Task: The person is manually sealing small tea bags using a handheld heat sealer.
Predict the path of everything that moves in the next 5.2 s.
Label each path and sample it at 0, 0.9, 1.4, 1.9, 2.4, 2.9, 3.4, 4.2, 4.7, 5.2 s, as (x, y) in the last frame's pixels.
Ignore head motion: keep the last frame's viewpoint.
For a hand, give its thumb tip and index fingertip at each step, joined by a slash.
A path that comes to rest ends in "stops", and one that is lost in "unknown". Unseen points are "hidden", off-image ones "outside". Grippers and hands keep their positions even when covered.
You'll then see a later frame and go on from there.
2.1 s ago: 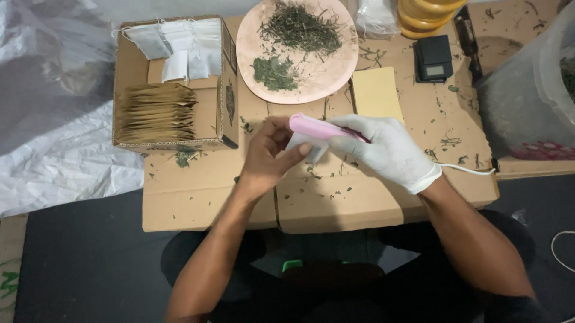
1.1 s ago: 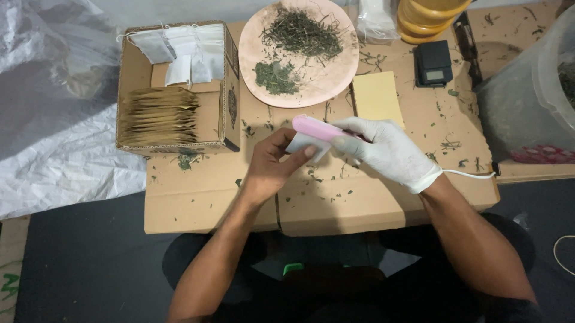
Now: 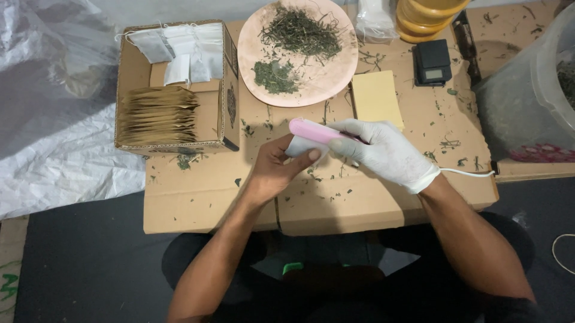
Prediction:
left hand: (314, 160)/(318, 146) (315, 158)/(318, 143) (309, 153)/(315, 146) (316, 152)/(316, 137) (310, 149)/(315, 141) (313, 148)/(317, 141) (313, 149)/(317, 146) (311, 152)/(314, 145) (312, 157)/(314, 152) (313, 151)/(315, 154)
right hand: (329, 148)/(323, 134) (331, 149)/(326, 134) (328, 149)/(327, 128) (326, 153)/(327, 127) (331, 151)/(328, 124) (330, 151)/(326, 124) (331, 149)/(327, 124) (331, 153)/(327, 130) (331, 156)/(329, 136) (333, 155)/(329, 135)

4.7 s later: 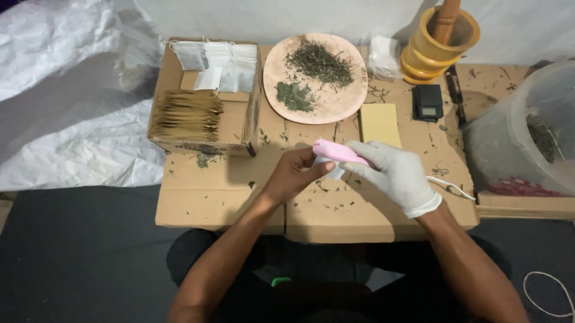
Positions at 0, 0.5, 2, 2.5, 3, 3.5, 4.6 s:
pink handheld heat sealer: (346, 154) (338, 156) (367, 161) (365, 165) (363, 166) (362, 166) (438, 149)
white tea bag: (331, 166) (330, 166) (333, 166) (333, 166) (331, 168) (332, 167) (304, 146)
left hand: (332, 168)/(332, 164) (333, 163)/(333, 167) (335, 164)/(335, 161) (335, 163)/(334, 164) (332, 163)/(333, 161) (329, 164)/(331, 161) (302, 150)/(304, 144)
right hand: (347, 169)/(346, 151) (348, 168)/(346, 151) (350, 166)/(350, 151) (348, 168)/(345, 151) (348, 168)/(344, 149) (348, 169)/(344, 148) (427, 157)/(440, 141)

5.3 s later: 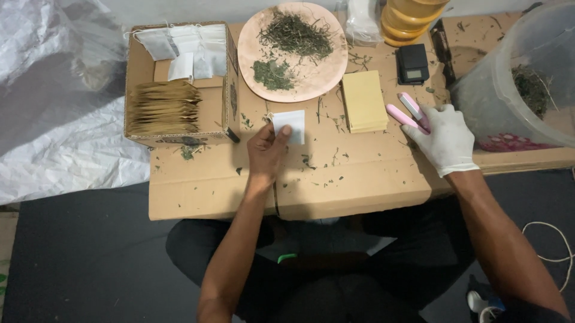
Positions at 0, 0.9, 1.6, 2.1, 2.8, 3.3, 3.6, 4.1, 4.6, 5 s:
pink handheld heat sealer: (414, 118) (425, 128) stops
white tea bag: (288, 127) (286, 125) (286, 126) (287, 126) (309, 133) (318, 135) (317, 140) (317, 144) (316, 141) (361, 81)
tan kraft paper pouch: (365, 100) (365, 100) (365, 100) (362, 95) (343, 111) (326, 143) (324, 145) (323, 156) (321, 156) (301, 139)
left hand: (287, 131)/(289, 125) (285, 127)/(287, 129) (284, 127)/(286, 129) (285, 127)/(287, 132) (312, 134)/(311, 131) (317, 138)/(316, 134) (317, 142)/(318, 139) (317, 146)/(319, 141) (316, 144)/(318, 141) (277, 118)/(282, 126)
right hand: (407, 129)/(424, 123) (371, 140)/(370, 101) (370, 136)/(363, 114) (378, 113)/(372, 107) (360, 108)/(364, 99) (336, 133)/(334, 124) (329, 140)/(326, 86) (320, 141)/(305, 110) (332, 138)/(322, 137) (373, 92)/(362, 86)

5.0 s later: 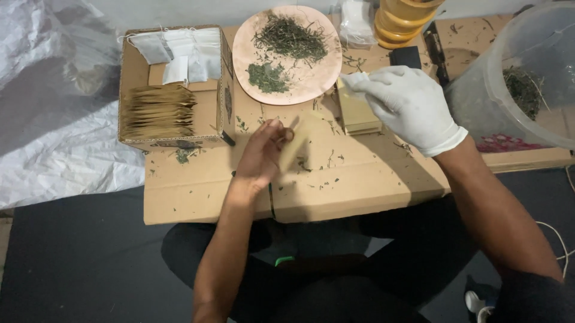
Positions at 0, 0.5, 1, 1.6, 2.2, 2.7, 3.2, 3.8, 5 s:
white tea bag: (356, 83) (328, 117) (347, 124) (340, 154) (332, 157) hidden hidden hidden (358, 102)
tan kraft paper pouch: (297, 141) (309, 143) (314, 122) (319, 138) (326, 136) (331, 138) (331, 145) (328, 148) (308, 138)
left hand: (273, 120)/(278, 128) (290, 126)/(300, 135) (308, 128)/(296, 126) (324, 126)/(318, 132) (333, 139)/(319, 144) (340, 143)/(323, 142) (343, 169)/(343, 111) (343, 173)/(342, 113) (320, 158)/(309, 113)
right hand: (368, 94)/(357, 88) (334, 128)/(334, 124) (338, 125)/(345, 127) (328, 144)/(338, 148) (336, 142)/(343, 139) (333, 144)/(339, 144) (344, 152)/(350, 150) (334, 158)/(324, 142) (361, 104)/(363, 86)

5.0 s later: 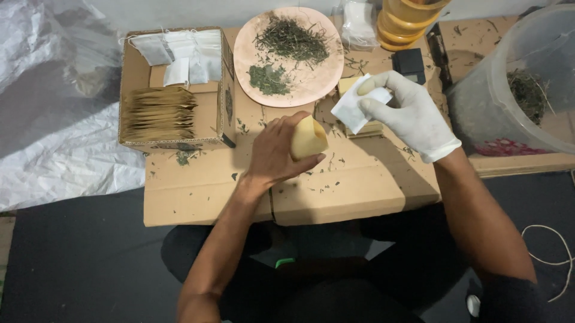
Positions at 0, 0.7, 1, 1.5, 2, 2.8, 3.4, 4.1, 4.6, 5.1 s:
white tea bag: (358, 104) (335, 123) (330, 119) (322, 119) (317, 122) (313, 124) hidden hidden hidden hidden
tan kraft paper pouch: (308, 139) (312, 144) (311, 142) (305, 135) (304, 133) (302, 131) (303, 130) (300, 128) (301, 130) (303, 139)
left hand: (320, 159)/(309, 114) (328, 165)/(314, 117) (328, 165)/(311, 112) (326, 151)/(300, 107) (322, 145)/(300, 105) (319, 140)/(299, 109) (322, 137)/(294, 103) (288, 127)/(295, 133) (298, 137)/(300, 129) (309, 137)/(313, 117)
right hand: (361, 106)/(364, 88) (338, 124)/(335, 113) (333, 121)/(329, 111) (328, 124)/(320, 95) (322, 130)/(326, 125) (316, 139)/(310, 131) (311, 136)/(313, 132) (325, 133)/(320, 131) (323, 139)/(314, 132) (323, 151)/(308, 140)

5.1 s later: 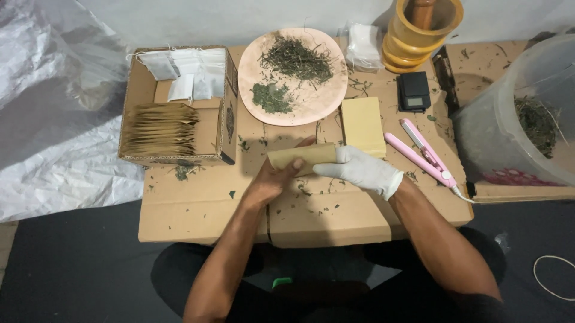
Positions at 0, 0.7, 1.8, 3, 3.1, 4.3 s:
pink handheld heat sealer: (422, 155) (422, 155) (422, 155) (422, 155) (422, 155) (406, 143)
tan kraft paper pouch: (302, 158) (299, 152) (311, 141) (311, 168) (308, 170) (290, 154)
left hand: (307, 158)/(313, 136) (296, 147)/(306, 134) (309, 146)/(307, 145) (306, 148)/(301, 158) (306, 145)/(303, 152) (286, 150)/(289, 147)
right hand: (322, 171)/(308, 158) (324, 161)/(314, 150) (312, 155)/(322, 169) (319, 147)/(323, 154) (315, 152)/(316, 153) (397, 153)/(421, 145)

